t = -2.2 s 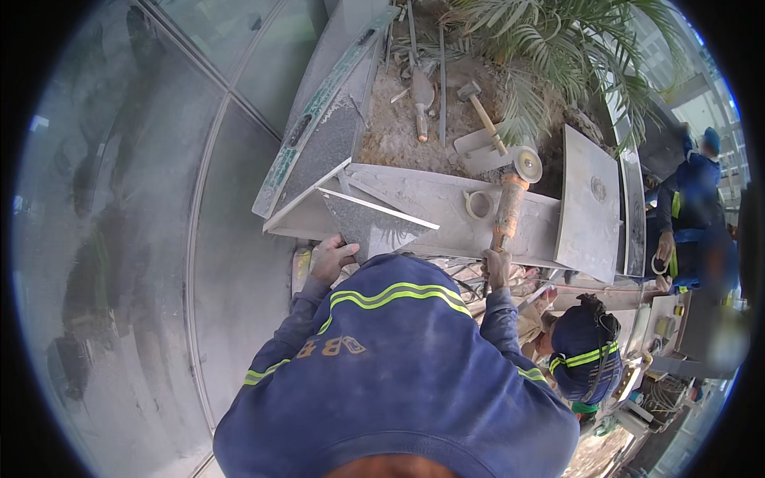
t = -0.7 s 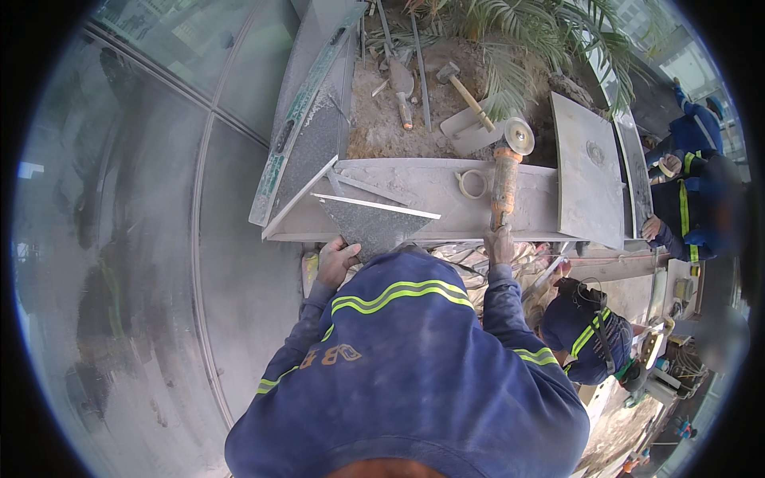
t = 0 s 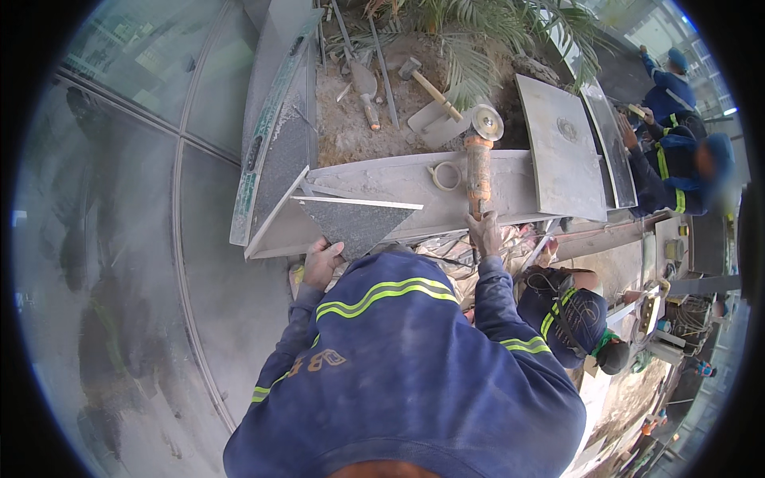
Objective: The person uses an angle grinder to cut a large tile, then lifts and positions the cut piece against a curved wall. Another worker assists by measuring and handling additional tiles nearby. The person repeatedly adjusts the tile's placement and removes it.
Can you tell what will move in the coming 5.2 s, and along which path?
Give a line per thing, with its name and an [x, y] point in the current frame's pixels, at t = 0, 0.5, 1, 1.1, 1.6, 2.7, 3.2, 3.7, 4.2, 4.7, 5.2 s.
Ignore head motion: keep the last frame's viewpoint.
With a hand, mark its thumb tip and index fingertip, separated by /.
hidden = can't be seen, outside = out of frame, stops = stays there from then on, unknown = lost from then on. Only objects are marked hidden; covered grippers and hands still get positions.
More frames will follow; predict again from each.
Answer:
triangular dark tile offcut: [356, 222] [358, 216] [359, 205] [362, 191] [372, 126] [359, 125] stops
orange angle grinder: [479, 167] [479, 162] [472, 148] stops
long narrow tile strip: [335, 192] [335, 192] [335, 192] [335, 192] [335, 192] [335, 192] [335, 192] [335, 192] [335, 192] [335, 201] [353, 172]
short narrow tile strip: [306, 188] [306, 188] [306, 188] [306, 188] [306, 188] [306, 188] [306, 188] [305, 186] [330, 192] [356, 193] hidden
left hand: [338, 243]/[342, 234] [338, 238]/[343, 231] [340, 225]/[344, 217] [342, 212]/[346, 202] [348, 175]/[353, 177] [267, 228]/[277, 218] stops
right hand: [466, 215]/[485, 217] [465, 217]/[487, 218] [443, 206]/[462, 199] [435, 190]/[437, 192] [391, 129]/[387, 129] [326, 211]/[337, 197] [316, 216]/[319, 198] [324, 205]/[325, 198] [358, 214]/[357, 207] [386, 220]/[383, 212] [404, 205]/[403, 192]

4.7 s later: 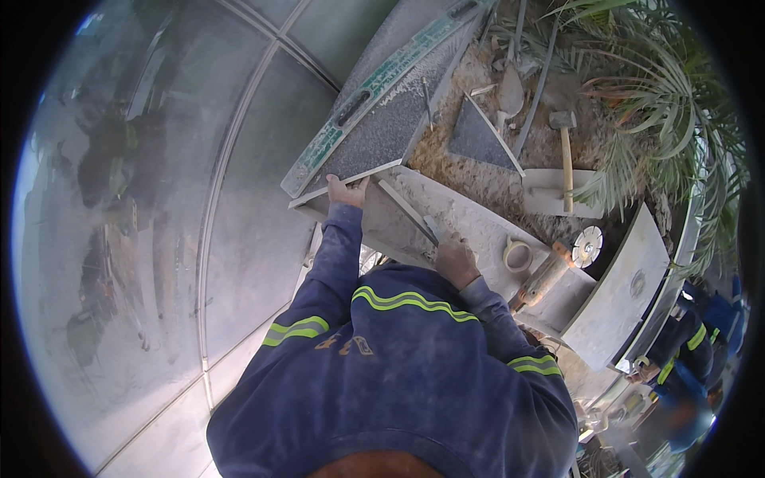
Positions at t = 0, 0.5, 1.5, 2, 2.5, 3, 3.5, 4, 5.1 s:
long narrow tile strip: [408, 212] [444, 202] [526, 163] [537, 167] [533, 170] stops
dark pencil: [427, 103] [427, 103] [427, 103] [427, 103] [427, 103] [420, 102] [412, 223] [405, 227] [405, 227]
green spirit level: [382, 81] [382, 81] [382, 81] [382, 81] [382, 81] [382, 81] [382, 81] [382, 81] [445, 95]
left hand: [326, 173]/[342, 166] [326, 174]/[343, 167] [319, 179]/[333, 171] [337, 174]/[350, 169] [342, 200]/[361, 198] [299, 230]/[310, 224] [308, 197]/[308, 190] [315, 200]/[314, 190] [368, 219]/[365, 201]
right hand: [441, 251]/[444, 240] [466, 255]/[473, 243] [520, 161]/[520, 167] [539, 169]/[536, 167] [499, 122]/[503, 120] [439, 115]/[445, 122] [435, 225]/[440, 219] [424, 151]/[434, 147] [452, 76]/[483, 84]

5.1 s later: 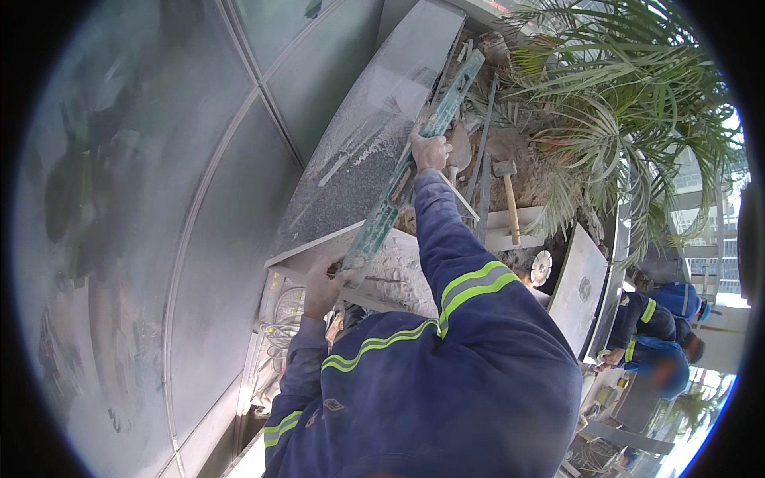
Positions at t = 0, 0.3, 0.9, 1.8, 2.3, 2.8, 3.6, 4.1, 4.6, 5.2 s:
dark pencil: [382, 280] [382, 280] [382, 280] [377, 280] [445, 275] [510, 311] hidden hidden hidden hidden
green spirit level: [415, 155] [469, 187] [465, 197] [476, 190] stops
left hand: [351, 274]/[345, 257] [391, 294]/[387, 283] [281, 239]/[265, 228] [308, 184]/[304, 190] [289, 177]/[286, 181] [282, 173]/[277, 175] [273, 205]/[270, 206] [257, 315]/[258, 318] [286, 342]/[288, 344] [277, 272]/[258, 262]
right hand: [415, 137]/[440, 143] [465, 161]/[486, 162] [461, 175]/[482, 176] [395, 282]/[391, 272] [438, 295]/[445, 293] [504, 318]/[506, 321] [532, 295]/[530, 298] [434, 333]/[432, 329] [428, 317]/[429, 315] [358, 225]/[352, 222]

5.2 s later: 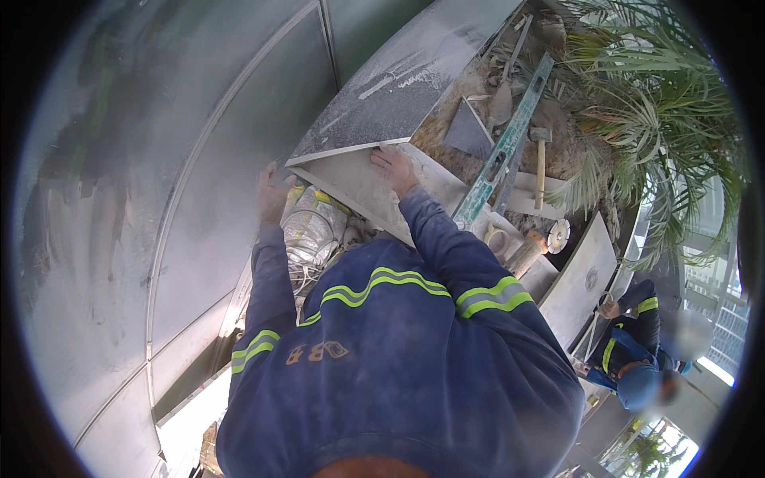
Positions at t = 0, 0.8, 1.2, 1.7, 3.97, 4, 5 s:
large dark tile with angled end: [380, 96] [387, 89] [386, 90] [387, 92] [396, 86] [396, 88] [385, 93]
left hand: [293, 178]/[275, 166] [319, 162]/[295, 141] [317, 163]/[292, 142] [317, 163]/[291, 141] [314, 166]/[289, 145] [314, 166]/[288, 146] [307, 149]/[301, 137]
right hand: [386, 147]/[379, 145] [376, 131]/[371, 130] [377, 131]/[370, 131] [375, 130]/[368, 132] [373, 136]/[367, 135] [372, 136]/[366, 135] [380, 136]/[378, 137]

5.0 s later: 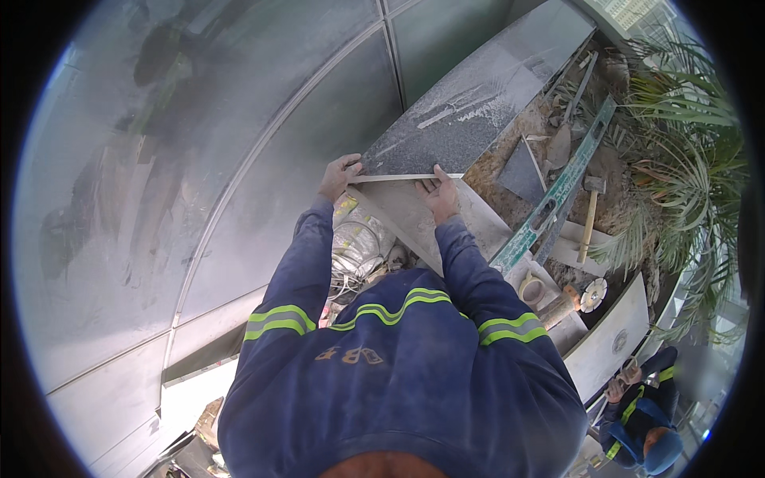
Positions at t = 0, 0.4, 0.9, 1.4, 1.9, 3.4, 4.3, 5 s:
left hand: [364, 169]/[360, 156] [373, 153]/[369, 154] [343, 183]/[345, 183] [353, 239]/[360, 237] [381, 278]/[385, 275] [386, 291]/[392, 292] [359, 250]/[362, 250] [340, 172]/[340, 171]
right hand: [437, 167]/[434, 168] [442, 186]/[432, 185] [415, 210]/[417, 209] [399, 226]/[403, 211] [402, 227]/[400, 214] [414, 232]/[421, 218] [398, 225]/[398, 210] [408, 262]/[415, 254]

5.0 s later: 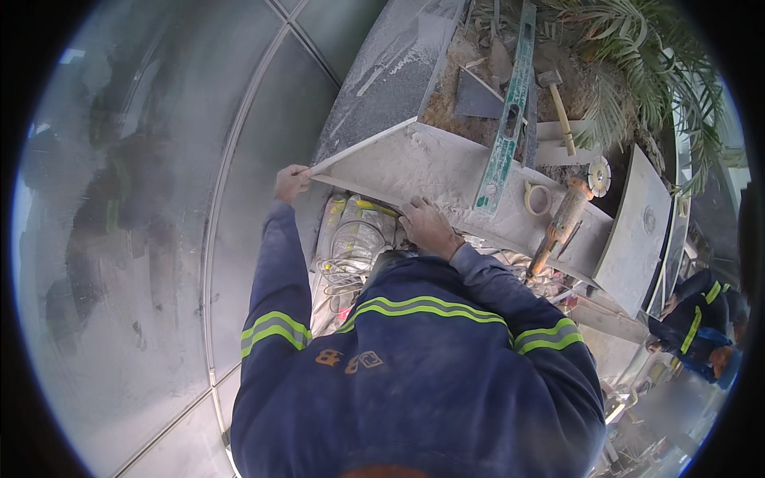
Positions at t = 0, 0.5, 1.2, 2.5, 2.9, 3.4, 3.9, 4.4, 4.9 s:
strip of masking tape: [363, 143] [373, 138] [504, 232] hidden hidden hidden hidden hidden hidden
left hand: [310, 170]/[310, 170] [335, 161]/[327, 166] [434, 225]/[430, 227] [308, 181]/[310, 180] [314, 167]/[316, 167] [308, 169]/[312, 167] [318, 153]/[316, 165] [321, 144]/[319, 159] [318, 146]/[317, 161]
right hand: [402, 221]/[405, 211] [416, 201]/[418, 195] [423, 208]/[424, 205] [442, 214]/[441, 217] [444, 211]/[442, 213] [441, 164]/[440, 165] [429, 87]/[432, 92] [433, 89]/[441, 97] [401, 126]/[402, 133]

